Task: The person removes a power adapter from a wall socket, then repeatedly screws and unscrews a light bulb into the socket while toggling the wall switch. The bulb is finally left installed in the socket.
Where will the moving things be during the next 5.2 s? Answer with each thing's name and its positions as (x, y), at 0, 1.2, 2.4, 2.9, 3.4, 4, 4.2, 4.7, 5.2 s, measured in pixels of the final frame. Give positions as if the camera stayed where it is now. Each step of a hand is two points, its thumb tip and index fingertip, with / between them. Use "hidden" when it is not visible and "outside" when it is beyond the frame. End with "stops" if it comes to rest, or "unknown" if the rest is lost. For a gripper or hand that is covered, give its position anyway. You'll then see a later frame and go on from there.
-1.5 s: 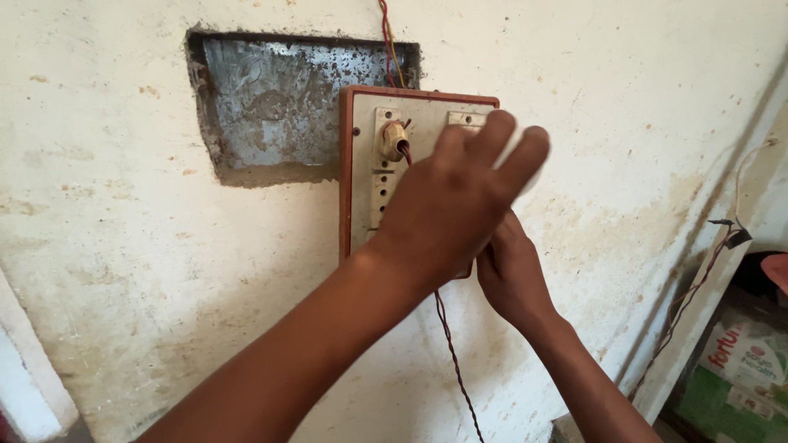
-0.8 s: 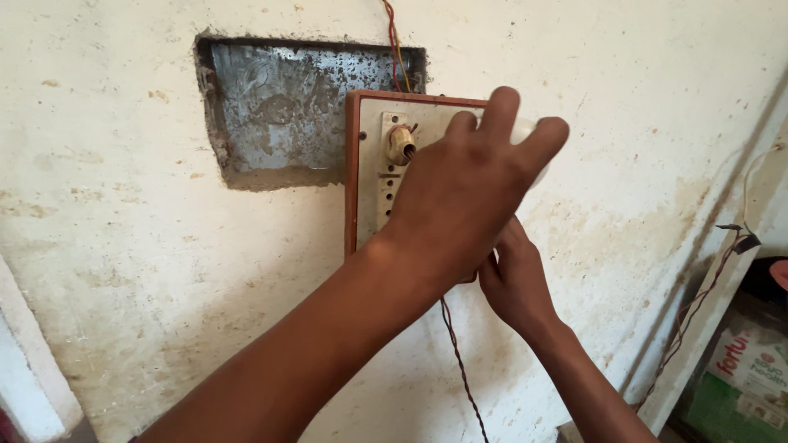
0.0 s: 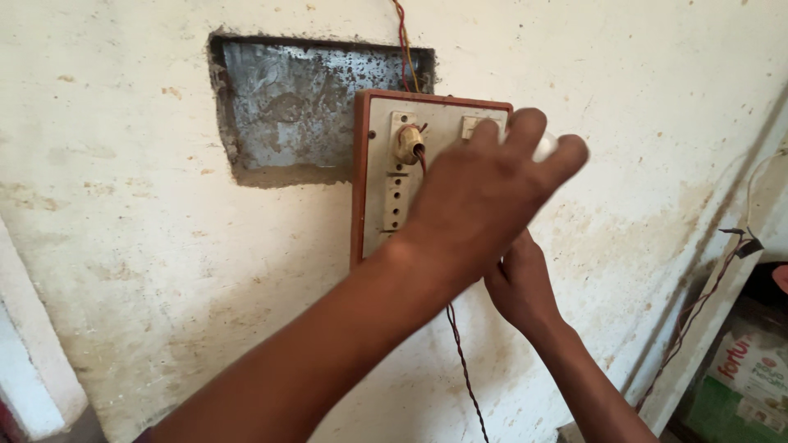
white light bulb: (537, 153) (549, 153) (542, 165) (534, 171) (526, 177) (525, 161) (528, 162) (540, 160) (533, 162)
left hand: (521, 172)/(557, 146) (530, 162)/(578, 142) (515, 170)/(553, 126) (507, 190)/(550, 141) (529, 226)/(510, 132) (388, 211)/(357, 159) stops
right hand: (482, 252)/(479, 234) (487, 255)/(482, 254) (488, 251)/(483, 223) (488, 248)/(503, 193) (498, 214)/(532, 152) (521, 199)/(552, 134) (519, 200)/(555, 134) (533, 201)/(554, 131) (526, 203)/(542, 140)

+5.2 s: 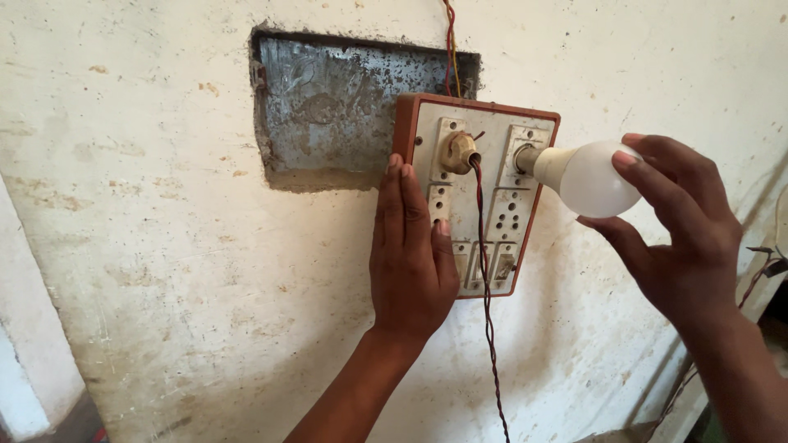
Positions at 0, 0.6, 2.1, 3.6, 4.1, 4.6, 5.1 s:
white light bulb: (591, 177) (589, 177) (575, 189) stops
left hand: (438, 222)/(405, 165) (438, 223)/(406, 165) (440, 224)/(406, 167) (470, 200)/(439, 159) (451, 263)/(435, 223) (452, 271)/(444, 228) (452, 276)/(447, 230)
right hand: (579, 219)/(610, 155) (571, 217)/(617, 155) (549, 234)/(618, 171) (532, 291)/(523, 258) (554, 338)/(555, 309) (717, 366)/(761, 345) (706, 375)/(713, 377)

